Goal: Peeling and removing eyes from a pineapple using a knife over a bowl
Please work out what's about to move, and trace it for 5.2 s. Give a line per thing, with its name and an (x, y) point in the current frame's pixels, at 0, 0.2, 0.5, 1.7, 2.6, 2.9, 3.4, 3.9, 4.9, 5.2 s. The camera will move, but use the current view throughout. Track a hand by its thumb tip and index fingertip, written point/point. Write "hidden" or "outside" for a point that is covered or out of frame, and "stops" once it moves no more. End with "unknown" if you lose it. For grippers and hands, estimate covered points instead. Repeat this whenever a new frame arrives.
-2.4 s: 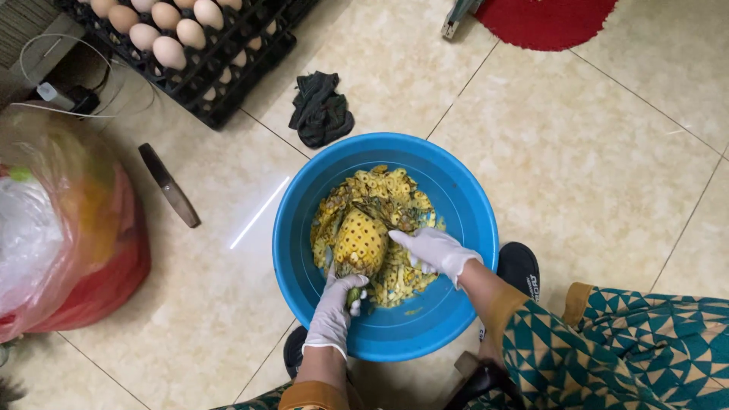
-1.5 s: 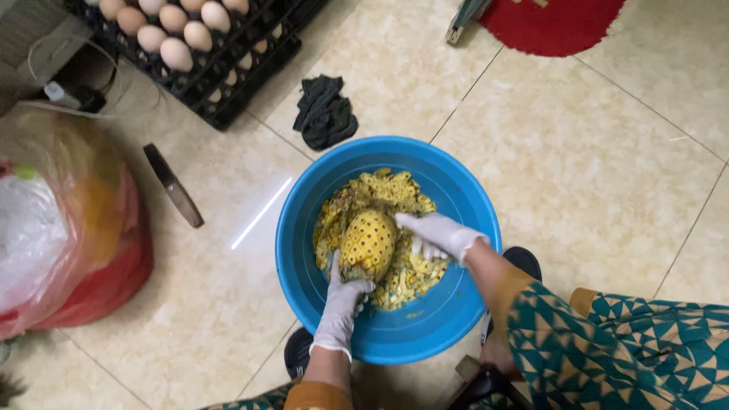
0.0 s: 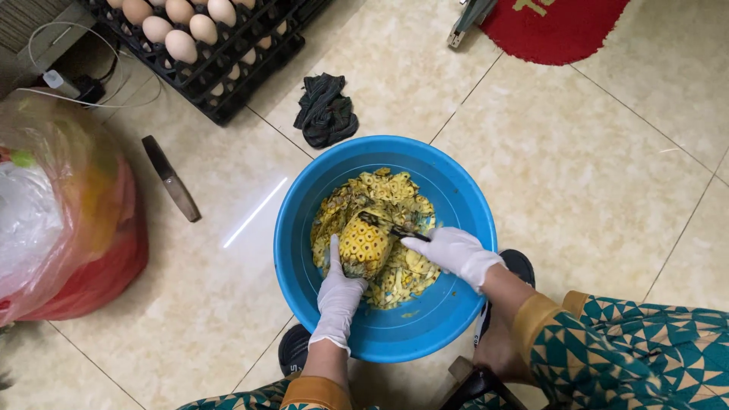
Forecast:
large dark knife with reddish handle: (408, 233) (397, 216) (405, 225) (403, 253) (403, 223) (414, 265) (406, 241) (416, 226) (406, 232) (407, 251)
left hand: (366, 283)/(331, 235) (357, 284)/(330, 234) (354, 283)/(331, 233) (364, 277)/(336, 230) (365, 275)/(334, 231) (373, 275)/(335, 234) (375, 277)/(334, 234) (384, 264)/(340, 243) (381, 270)/(343, 252) (381, 270)/(347, 252)
right hand: (402, 238)/(432, 251) (386, 221)/(415, 255) (401, 232)/(431, 263) (392, 262)/(421, 266) (398, 232)/(418, 264) (408, 270)/(433, 278) (407, 245)/(423, 282) (411, 232)/(427, 262) (402, 235)/(421, 268) (394, 257)/(419, 267)

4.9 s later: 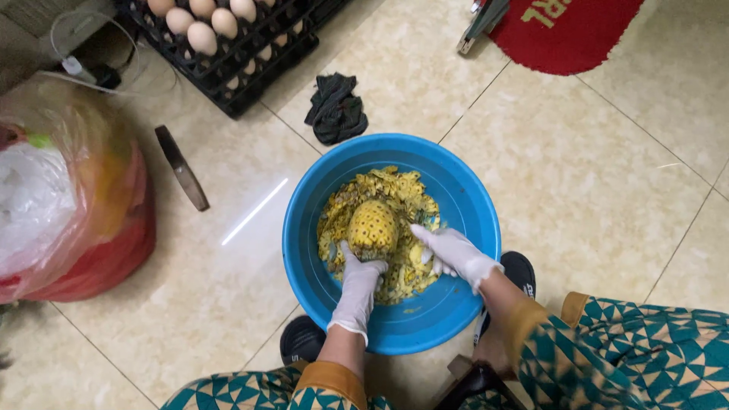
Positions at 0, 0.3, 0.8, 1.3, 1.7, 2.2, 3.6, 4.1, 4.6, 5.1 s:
large dark knife with reddish handle: (412, 225) (413, 243) (419, 259) (412, 228) (400, 219) (416, 250) (403, 216) (411, 227) (418, 237) (414, 222)
left hand: (385, 264)/(347, 246) (386, 263)/(351, 246) (378, 264)/(339, 236) (379, 268)/(338, 234) (380, 271)/(339, 233) (372, 270)/(341, 226) (367, 283)/(338, 236) (367, 284)/(339, 236) (368, 281)/(335, 237) (366, 280)/(338, 231)
right hand: (409, 228)/(425, 262) (401, 248)/(424, 260) (408, 269)/(431, 273) (407, 234)/(426, 266) (386, 223)/(410, 240) (408, 258)/(433, 266) (397, 230)/(419, 247) (409, 235)/(433, 257) (415, 241)/(431, 277) (411, 227)/(431, 261)

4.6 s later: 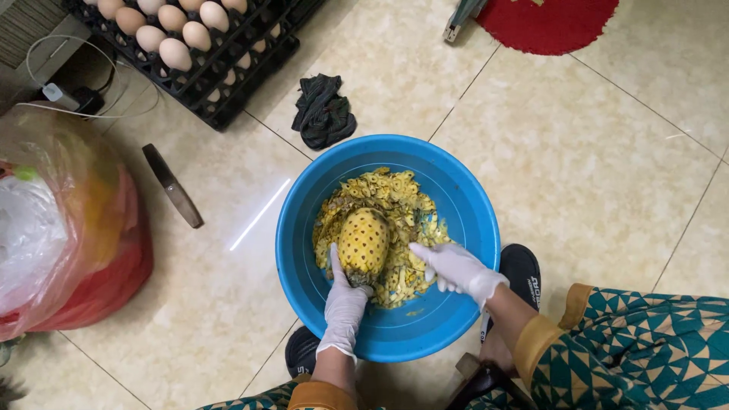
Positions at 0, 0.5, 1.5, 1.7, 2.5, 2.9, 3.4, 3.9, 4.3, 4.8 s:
peeled yellow pineapple: (363, 245) (366, 245) (369, 241) (367, 240) (367, 240) (368, 237) (373, 239) (354, 231) (344, 231) (330, 221)
large dark knife with reddish handle: (412, 241) (407, 227) (477, 227) (486, 242) (601, 233) (499, 225) (569, 229) (500, 282) (491, 295) (432, 295)
left hand: (366, 290)/(329, 246) (363, 288)/(332, 241) (384, 283)/(332, 245) (381, 282)/(331, 248) (375, 283)/(327, 249) (376, 278)/(335, 249) (387, 288)/(346, 258) (367, 286)/(347, 257) (359, 283)/(356, 281) (355, 280)/(340, 267)
right hand: (409, 246)/(429, 281) (404, 232)/(427, 265) (477, 242)/(485, 257) (484, 244)/(494, 270) (607, 232)/(630, 242) (511, 238)/(482, 212) (594, 240)/(548, 224) (525, 296)/(485, 274) (485, 291)/(461, 261) (429, 322)/(431, 272)

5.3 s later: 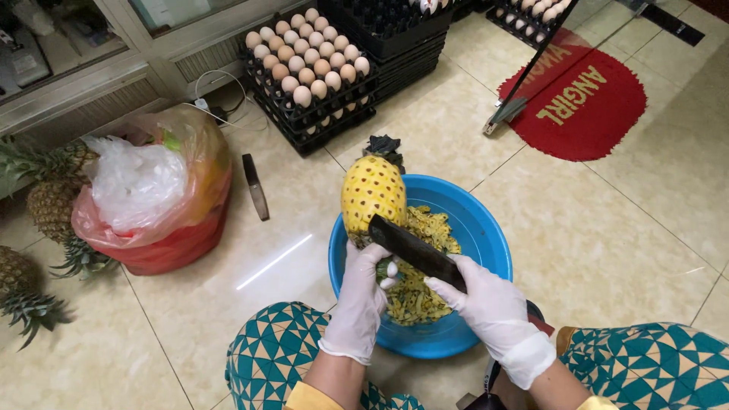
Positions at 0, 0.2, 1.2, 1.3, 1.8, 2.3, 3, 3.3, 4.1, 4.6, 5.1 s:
peeled yellow pineapple: (374, 202) (374, 198) (373, 208) (379, 211) (369, 206) (364, 205) (374, 210) (389, 217) (363, 220) stops
large dark knife with reddish handle: (440, 266) (427, 248) (429, 240) (431, 221) (434, 265) (426, 255) (424, 219) (430, 196) (417, 258) (427, 271) (432, 275)
left hand: (393, 246)/(374, 228) (393, 247)/(364, 228) (391, 256)/(381, 251) (394, 259)/(383, 252) (382, 255)/(378, 249) (381, 254)/(376, 256) (386, 261)/(380, 255) (394, 276)/(391, 271) (375, 268)/(371, 270) (376, 265)/(373, 266) (371, 262)/(375, 266)
right hand: (428, 281)/(448, 262) (414, 258)/(436, 248) (416, 248)/(438, 257) (420, 226)/(439, 241) (420, 277)/(443, 268) (412, 264)/(434, 265) (414, 222)/(431, 242) (434, 203)/(433, 235) (403, 269)/(428, 271) (415, 283)/(438, 276) (426, 289)/(441, 282)

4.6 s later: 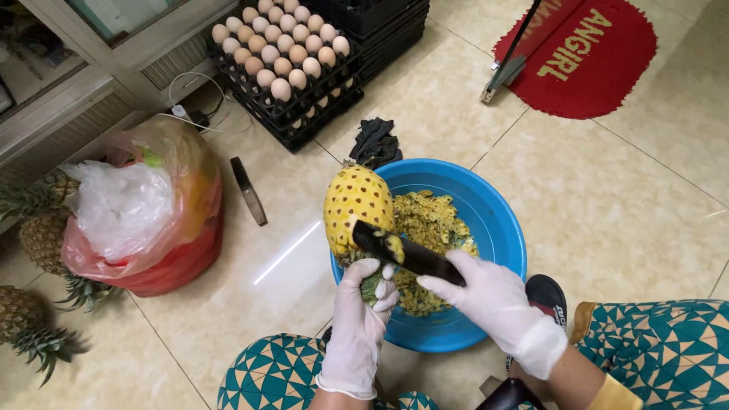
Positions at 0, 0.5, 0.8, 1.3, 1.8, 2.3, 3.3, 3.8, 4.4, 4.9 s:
peeled yellow pineapple: (358, 213) (360, 215) (370, 223) (365, 219) (371, 227) (362, 241) (376, 248) (371, 249) (373, 241) (373, 233)
large dark knife with reddish handle: (433, 265) (439, 269) (419, 216) (428, 244) (429, 224) (442, 253) (425, 204) (431, 220) (448, 232) (452, 297)
left hand: (378, 265)/(376, 267) (372, 264)/(376, 268) (383, 273)/(385, 279) (380, 274)/(384, 276) (383, 284)/(383, 292) (363, 306)/(372, 305) (373, 318)/(372, 305) (369, 315)/(369, 306) (372, 298)/(379, 305) (373, 282)/(381, 295)
right hand: (421, 280)/(445, 268) (433, 286)/(449, 274) (412, 223)/(423, 237) (417, 258)/(438, 253) (418, 231)/(433, 240) (438, 262)/(446, 270) (426, 206)/(422, 238) (425, 228)/(450, 251) (455, 237)/(446, 267) (440, 315)/(460, 290)

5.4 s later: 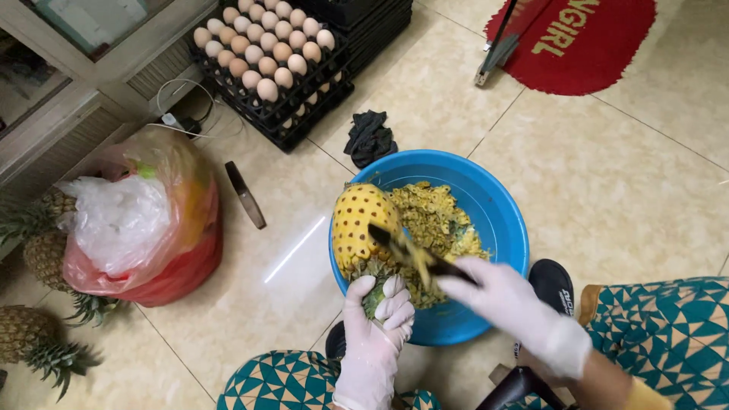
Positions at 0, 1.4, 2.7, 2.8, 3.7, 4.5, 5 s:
peeled yellow pineapple: (366, 232) (368, 233) (358, 227) (358, 229) (370, 234) (383, 240) (403, 252)
large dark knife with reddish handle: (444, 268) (441, 243) (452, 291) (445, 285) (426, 239) (459, 230) (449, 205)
left hand: (373, 279)/(382, 293) (374, 286)/(381, 303) (355, 284)/(366, 304) (356, 286)/(365, 305) (373, 294)/(383, 311) (380, 308)/(388, 325) (395, 325)/(395, 344)
right hand: (439, 283)/(446, 282) (448, 259)/(443, 278) (446, 310)/(453, 278) (436, 304)/(452, 275) (417, 256)/(433, 252) (463, 247)/(460, 261) (457, 213)/(454, 241)

